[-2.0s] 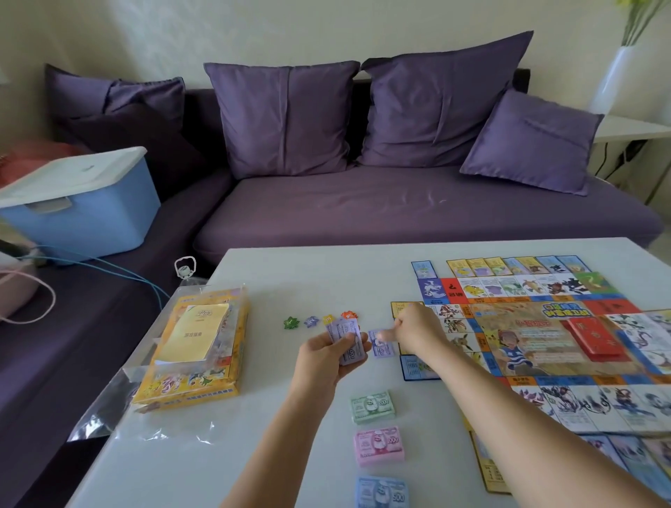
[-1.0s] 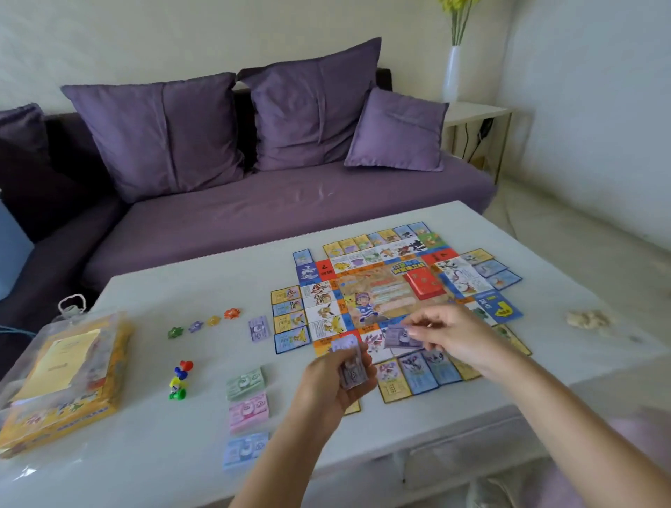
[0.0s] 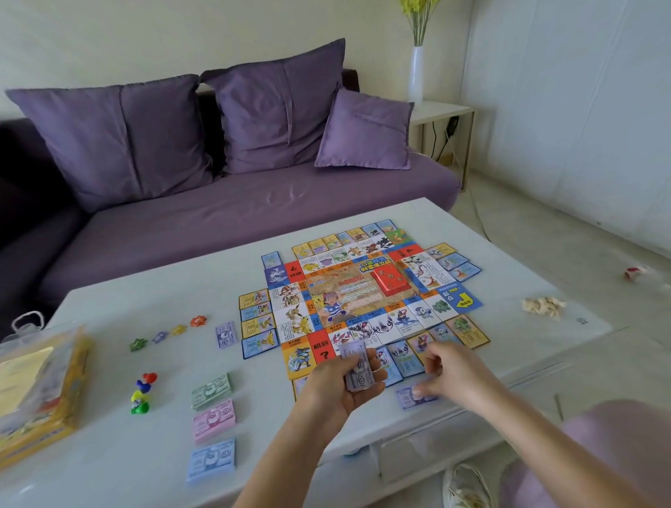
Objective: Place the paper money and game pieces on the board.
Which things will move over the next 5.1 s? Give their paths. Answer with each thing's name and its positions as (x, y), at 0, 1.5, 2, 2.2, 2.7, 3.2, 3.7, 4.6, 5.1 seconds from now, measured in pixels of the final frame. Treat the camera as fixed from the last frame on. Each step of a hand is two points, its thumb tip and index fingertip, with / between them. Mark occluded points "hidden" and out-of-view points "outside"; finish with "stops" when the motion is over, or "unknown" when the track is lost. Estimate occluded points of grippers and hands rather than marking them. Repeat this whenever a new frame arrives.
stack of purple play money: (356, 367) (390, 247) (402, 247) (401, 249) (394, 251) (361, 249) (283, 253) (267, 255) (262, 276)
purple play banknote: hidden (447, 221) (471, 251) (469, 251) (470, 249) (470, 248) (470, 248) hidden hidden
purple play banknote: hidden hidden hidden hidden hidden (364, 251) (326, 224) (318, 229) (320, 230)
left hand: (357, 358)/(378, 359) (389, 241)/(401, 245) (399, 244)/(414, 245) (399, 246)/(411, 247) (396, 252)/(399, 252) (372, 245)/(362, 260) (280, 243)/(293, 250) (267, 255)/(279, 251) (260, 271)/(274, 273)
right hand: (412, 394)/(429, 374) (453, 225)/(452, 229) (476, 251)/(486, 257) (478, 251)/(489, 255) (436, 209)/(432, 221) (368, 235)/(367, 239) (328, 216)/(331, 219) (302, 220)/(303, 220) (266, 282)/(244, 262)

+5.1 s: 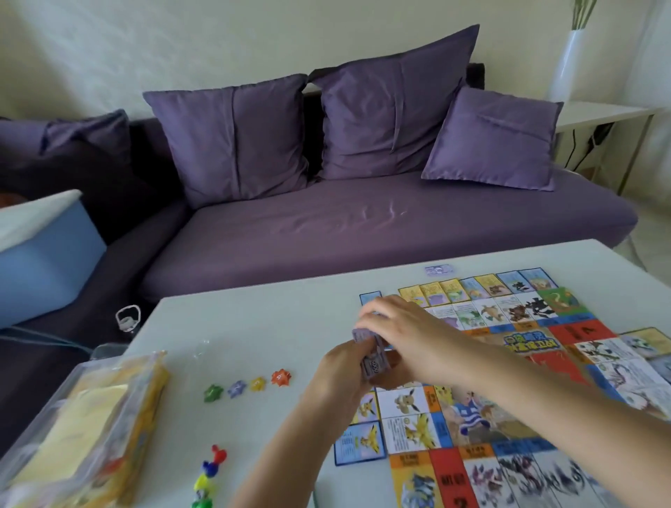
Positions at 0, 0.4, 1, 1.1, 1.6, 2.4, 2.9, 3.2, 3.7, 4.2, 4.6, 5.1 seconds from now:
stack of purple play money: (372, 354) (279, 427) (232, 468) (243, 464) (241, 473) (233, 488) stops
stack of green play money: hidden (311, 489) (311, 489) (311, 489) (311, 489) (297, 492) (286, 488) (288, 483) (281, 473) (252, 483) (271, 479) (288, 460)
left hand: (370, 343)/(388, 349) (283, 397)/(310, 400) (210, 506)/(226, 476) outside/(233, 472) (216, 481)/(227, 443) outside/(245, 493) outside/(260, 484) outside outside outside outside outside/(269, 507)
right hand: (376, 361)/(348, 325) (291, 413)/(304, 407) (251, 456)/(261, 445) (261, 456)/(268, 445) (252, 459)/(259, 449) outside/(286, 484) (299, 496)/(293, 488) (293, 495)/(275, 489) outside/(281, 495) outside/(283, 507) outside outside/(290, 494)

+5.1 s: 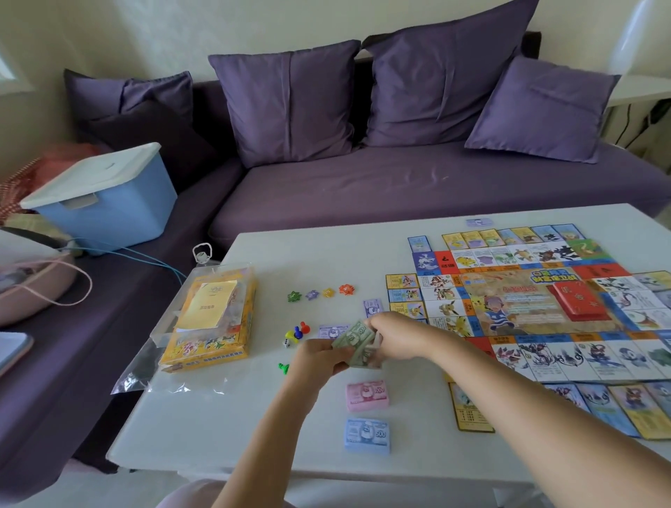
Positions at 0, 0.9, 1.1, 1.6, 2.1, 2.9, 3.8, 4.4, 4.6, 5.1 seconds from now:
stack of green play money: (356, 340) (347, 304) (351, 302) (351, 301) (339, 298) (323, 308) (421, 335) (542, 391) (551, 401) (569, 440)
green play banknote: hidden (378, 296) (376, 304) (374, 307) stops
green play banknote: hidden hidden hidden hidden hidden hidden (429, 325) (573, 381) (659, 403) (645, 459)
left hand: (350, 354)/(353, 353) (355, 320)/(364, 319) (360, 319)/(368, 317) (361, 318)/(368, 315) (347, 315)/(354, 314) (323, 322)/(327, 319) (431, 346)/(432, 344) (549, 375)/(571, 395) (558, 395)/(581, 411) (579, 440)/(591, 450)
right hand: (365, 366)/(364, 351) (374, 285)/(378, 287) (370, 292)/(377, 294) (373, 309)/(367, 297) (362, 293)/(369, 280) (364, 300)/(370, 291) (423, 324)/(433, 318) (568, 357)/(560, 358) (659, 383)/(655, 383) (648, 447)/outside

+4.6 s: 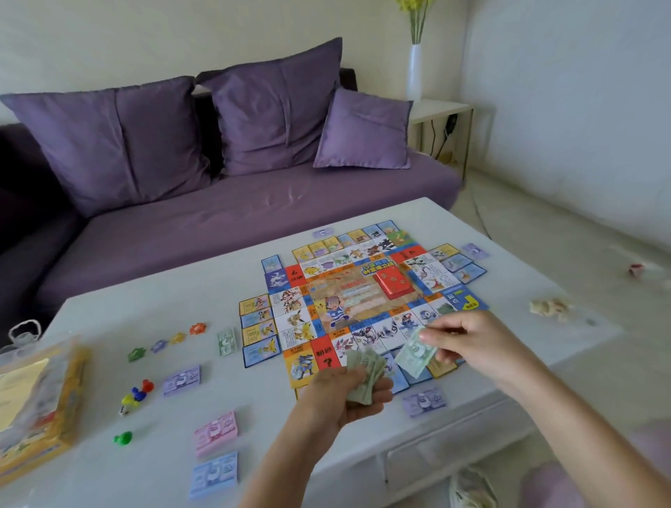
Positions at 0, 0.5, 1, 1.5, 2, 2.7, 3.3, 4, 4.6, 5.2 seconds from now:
stack of green play money: (364, 376) (385, 403) (390, 404) (386, 404) (387, 401) (350, 340) (376, 292) (435, 244) (457, 241) (458, 245)
green play banknote: (416, 352) (427, 397) (427, 400) (424, 402) (428, 403) (429, 401) hidden hidden hidden hidden
green play banknote: hidden hidden hidden hidden hidden hidden (393, 276) (476, 236) (477, 249) (475, 247)
left hand: (363, 370)/(382, 376) (386, 401)/(397, 405) (389, 401)/(402, 409) (386, 403)/(400, 408) (387, 401)/(403, 408) (370, 337)/(369, 332) (376, 285)/(392, 284) (433, 239)/(447, 237) (453, 235)/(462, 234) (453, 240)/(462, 240)
right hand: (417, 336)/(416, 337) (430, 386)/(456, 410) (429, 417)/(416, 386) (436, 421)/(428, 414) (430, 412)/(422, 406) (387, 346)/(386, 346) (394, 285)/(396, 289) (483, 240)/(483, 241) (479, 253)/(482, 249) (483, 259)/(467, 242)

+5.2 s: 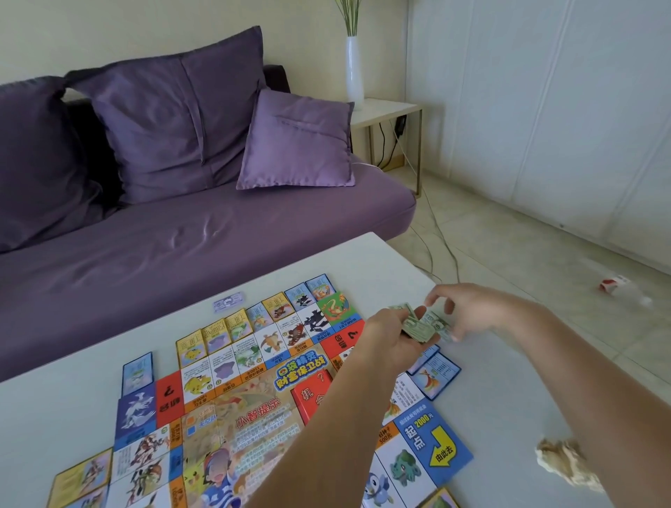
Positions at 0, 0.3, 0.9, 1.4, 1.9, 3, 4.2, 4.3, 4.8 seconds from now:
stack of green play money: (416, 325) (418, 328) (369, 318) (250, 328) (180, 303) (187, 306) outside outside outside
green play banknote: hidden hidden hidden (276, 292) (226, 283) (222, 301) stops
left hand: (409, 316)/(422, 318) (410, 319)/(420, 319) (363, 304)/(387, 299) (246, 318)/(268, 310) (175, 296)/(188, 295) (180, 299)/(193, 298) outside outside outside
right hand: (454, 339)/(429, 309) (454, 342)/(426, 314) (380, 298)/(385, 308) (280, 294)/(280, 305) (230, 278)/(241, 285) (223, 311)/(221, 295) outside outside outside

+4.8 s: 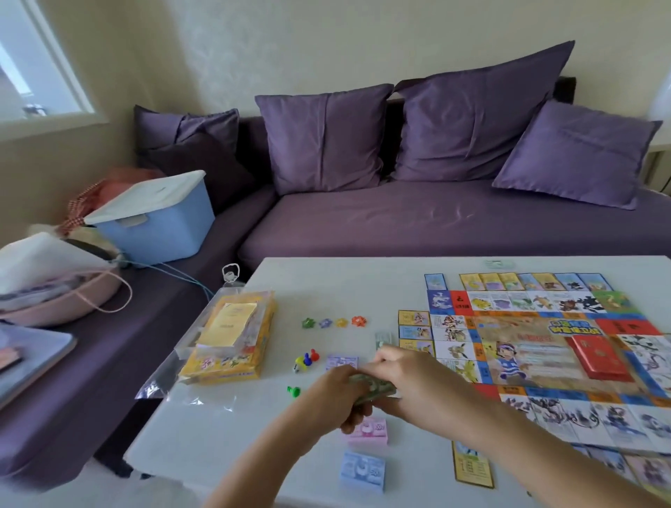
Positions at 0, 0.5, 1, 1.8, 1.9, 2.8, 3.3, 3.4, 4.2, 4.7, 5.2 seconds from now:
stack of green play money: (372, 389) (340, 387) stops
stack of pink play money: (368, 429) (368, 429) (368, 429) (361, 430) (361, 428) (364, 414) (371, 346) (373, 337) (366, 347) (366, 333) (357, 326)
left hand: (359, 386)/(372, 397) (312, 389)/(313, 376) (316, 404)/(333, 373) (341, 422)/(343, 410) (341, 425)/(343, 413) (355, 417)/(352, 409) (364, 348)/(367, 349) (367, 341)/(372, 346) (363, 339)/(373, 350) (360, 321)/(381, 338) (361, 327)/(367, 327)
right hand: (366, 395)/(346, 374) (353, 383)/(353, 378) (351, 377)/(346, 378) (375, 422)/(358, 412) (377, 412)/(359, 410) (363, 442)/(372, 431) (369, 343)/(364, 338) (374, 335)/(367, 327) (350, 361)/(336, 309) (350, 351)/(347, 318) (357, 316)/(366, 312)

